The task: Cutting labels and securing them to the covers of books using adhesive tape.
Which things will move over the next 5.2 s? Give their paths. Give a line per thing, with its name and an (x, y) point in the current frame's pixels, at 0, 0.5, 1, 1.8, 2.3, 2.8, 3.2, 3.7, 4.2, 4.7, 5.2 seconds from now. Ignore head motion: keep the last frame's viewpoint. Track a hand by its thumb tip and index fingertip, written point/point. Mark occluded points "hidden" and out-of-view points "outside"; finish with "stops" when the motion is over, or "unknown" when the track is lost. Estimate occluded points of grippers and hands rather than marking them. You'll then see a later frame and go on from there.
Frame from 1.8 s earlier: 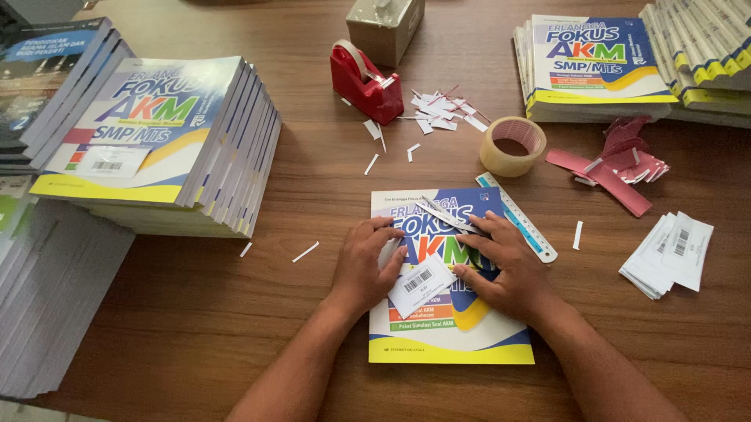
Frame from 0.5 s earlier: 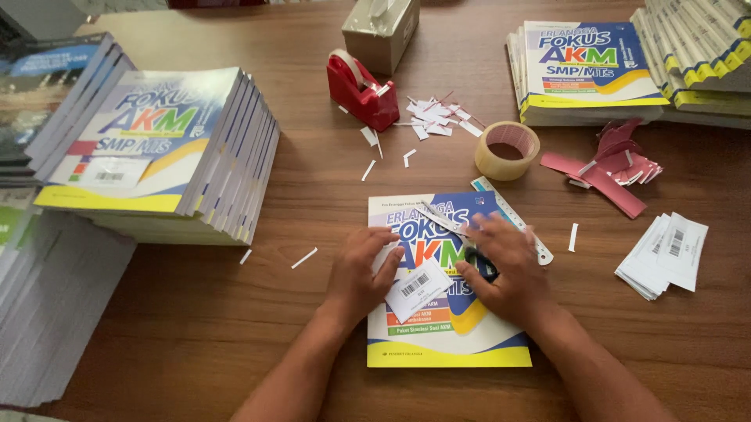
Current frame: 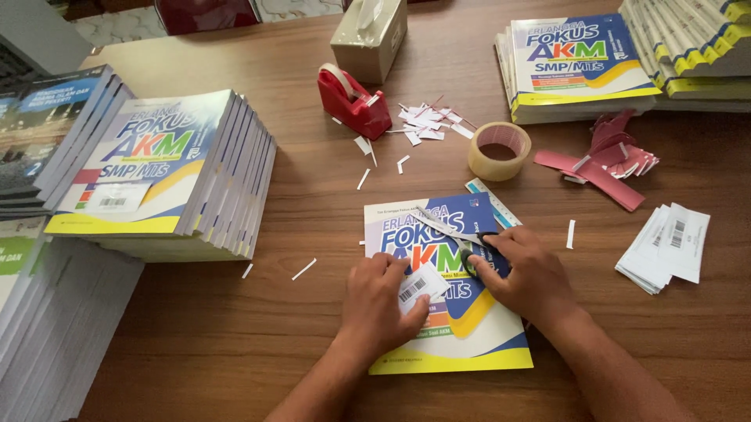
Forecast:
white barcode label: (422, 287) (425, 291) (418, 210) (402, 160) (403, 163) (406, 167) (407, 169) (406, 170) (404, 169) (408, 158) (404, 142)
black-handled scissors: (460, 238) (473, 232) (457, 182) (430, 170) (427, 175) (430, 174) (429, 173) (429, 173) (428, 171) (433, 162) (437, 160)
left hand: (422, 297)/(406, 264) (421, 300)/(413, 280) (432, 226)/(426, 219) (409, 144)/(407, 142) (412, 139)/(409, 145) (417, 143)/(414, 147) (417, 145)/(415, 149) (416, 147)/(415, 149) (413, 147)/(410, 150) (421, 158)/(411, 135) (415, 153)/(400, 127)
right hand: (479, 261)/(489, 240) (487, 250)/(493, 236) (445, 204)/(450, 192) (422, 191)/(423, 194) (420, 190)/(420, 201) (425, 187)/(424, 199) (424, 188)/(423, 200) (423, 189)/(424, 201) (423, 189)/(427, 202) (431, 179)/(429, 197) (436, 179)/(432, 194)

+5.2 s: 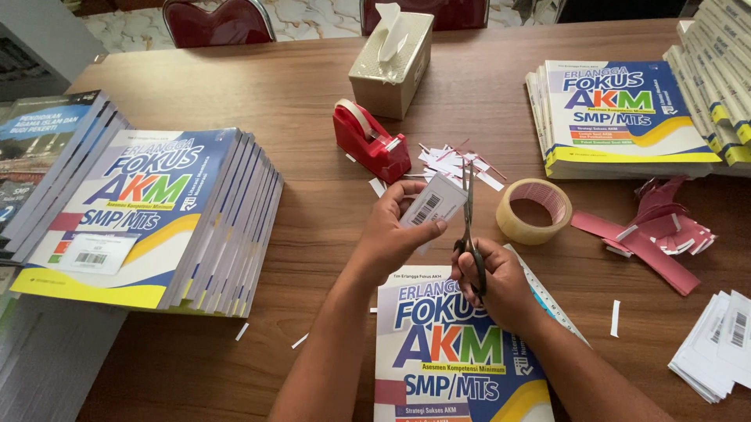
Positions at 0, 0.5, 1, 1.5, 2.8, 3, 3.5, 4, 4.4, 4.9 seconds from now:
white barcode label: (432, 207) (423, 196) (427, 182) (419, 192) (415, 191) stops
left hand: (445, 225)/(427, 187) (430, 209)/(410, 176) (436, 198)/(413, 175) (452, 205)/(441, 195) (449, 204)/(438, 192) (450, 204)/(440, 192) (446, 202)/(432, 190) (445, 200)/(434, 191) (446, 201)/(434, 191) (450, 204)/(439, 195)
right hand: (465, 250)/(458, 263) (463, 251)/(457, 262) (460, 253)/(456, 265) (459, 258)/(454, 269) (454, 259)/(452, 271) (452, 258)/(453, 269) stops

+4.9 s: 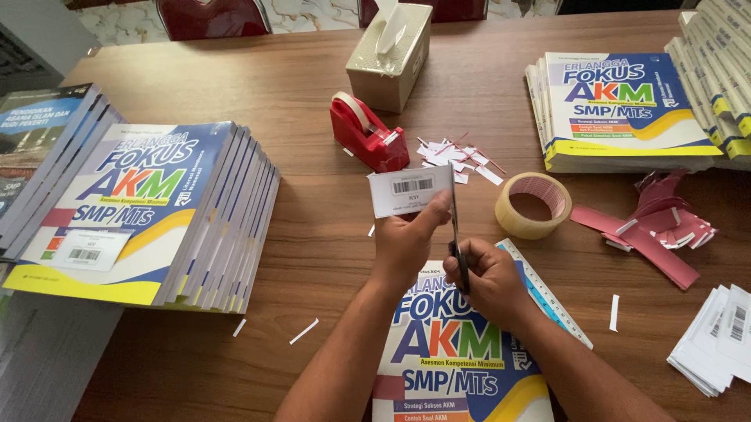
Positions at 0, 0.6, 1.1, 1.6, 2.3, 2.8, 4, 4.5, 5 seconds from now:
white barcode label: (411, 190) (416, 193) (415, 193) (414, 192) (411, 189) (410, 188) (401, 155) (418, 168) (457, 226)
black-handled scissors: (455, 227) (459, 226) (458, 225) (458, 225) (456, 225) (456, 225) (452, 228) (459, 228) (502, 221)
left hand: (448, 199)/(437, 190) (452, 202)/(442, 191) (453, 201)/(443, 190) (448, 200)/(438, 186) (442, 200)/(430, 186) (444, 198)/(435, 187) (424, 182)/(420, 193) (426, 198)/(422, 203) (455, 259)/(451, 258)
right hand: (446, 255)/(449, 269) (448, 254)/(451, 266) (446, 253)/(450, 266) (447, 251)/(450, 267) (446, 253)/(451, 269) (446, 252)/(450, 269) (444, 258)/(449, 271) (452, 249)/(456, 267) (464, 250)/(475, 246)

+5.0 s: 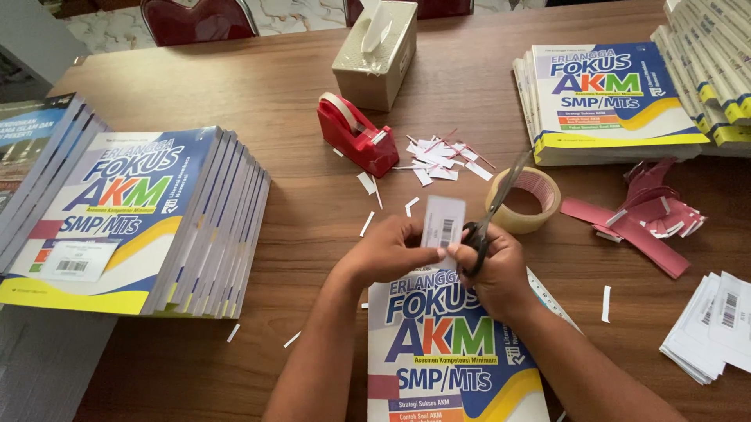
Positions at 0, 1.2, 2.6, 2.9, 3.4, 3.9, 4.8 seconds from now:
white barcode label: (444, 224) (398, 230) (422, 221) (397, 208) (400, 207) stops
black-handled scissors: (488, 217) (446, 237) (488, 218) (456, 230) (448, 234) stops
left hand: (442, 257)/(437, 256) (413, 214)/(416, 202) (453, 224)/(447, 212) (425, 201)/(418, 202) (433, 203)/(429, 201) (433, 204)/(430, 204) (439, 202)/(426, 191)
right hand: (451, 248)/(462, 243) (442, 267)/(440, 260) (453, 238)/(466, 236) (438, 258)/(449, 255) (436, 266)/(439, 267) (438, 262)/(443, 269) (436, 259)/(444, 272)

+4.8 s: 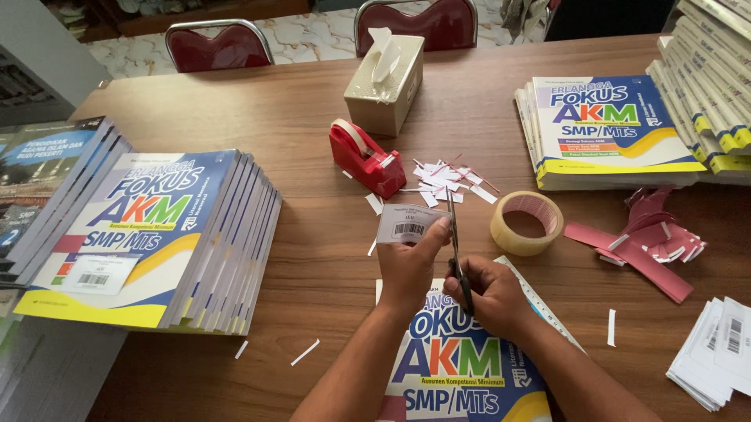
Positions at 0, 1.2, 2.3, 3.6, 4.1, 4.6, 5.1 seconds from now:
white barcode label: (412, 225) (417, 228) (400, 214) outside outside outside (457, 420)
Fokus AKM book: (456, 366) (456, 366) (456, 366) (456, 366) (464, 349) (470, 354) (470, 354)
left hand: (446, 223)/(433, 213) (449, 225)/(437, 214) (433, 221)/(424, 219) outside/(405, 393) outside/(418, 369) outside/(426, 389) outside/(423, 406)
right hand: (444, 278)/(451, 291) (444, 278)/(453, 294) (446, 273)/(454, 284) (469, 352)/(471, 327) outside/(472, 392) outside/(490, 404) outside/(488, 398)

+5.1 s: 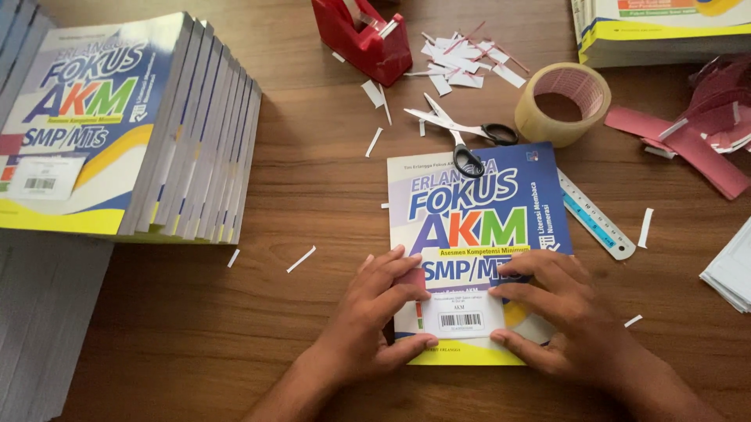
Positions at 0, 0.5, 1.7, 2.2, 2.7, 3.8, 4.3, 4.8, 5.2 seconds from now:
roll of clear packing tape: (563, 104) (563, 104) (563, 104) (563, 104) (563, 104) (563, 104) (594, 102) (511, 377) (509, 408)
left hand: (433, 344)/(426, 302) (432, 344)/(430, 297) (430, 358)/(428, 303) (431, 356)/(428, 303) (430, 354)/(429, 301) (423, 327)/(415, 265) (411, 304)/(397, 256) outside outside
right hand: (498, 337)/(496, 295) (496, 343)/(493, 289) (495, 345)/(491, 295) (494, 350)/(491, 296) (494, 350)/(492, 297) (573, 209)/(579, 177) (591, 147)/(592, 128) (529, 370)/(544, 345) (523, 393)/(515, 381)

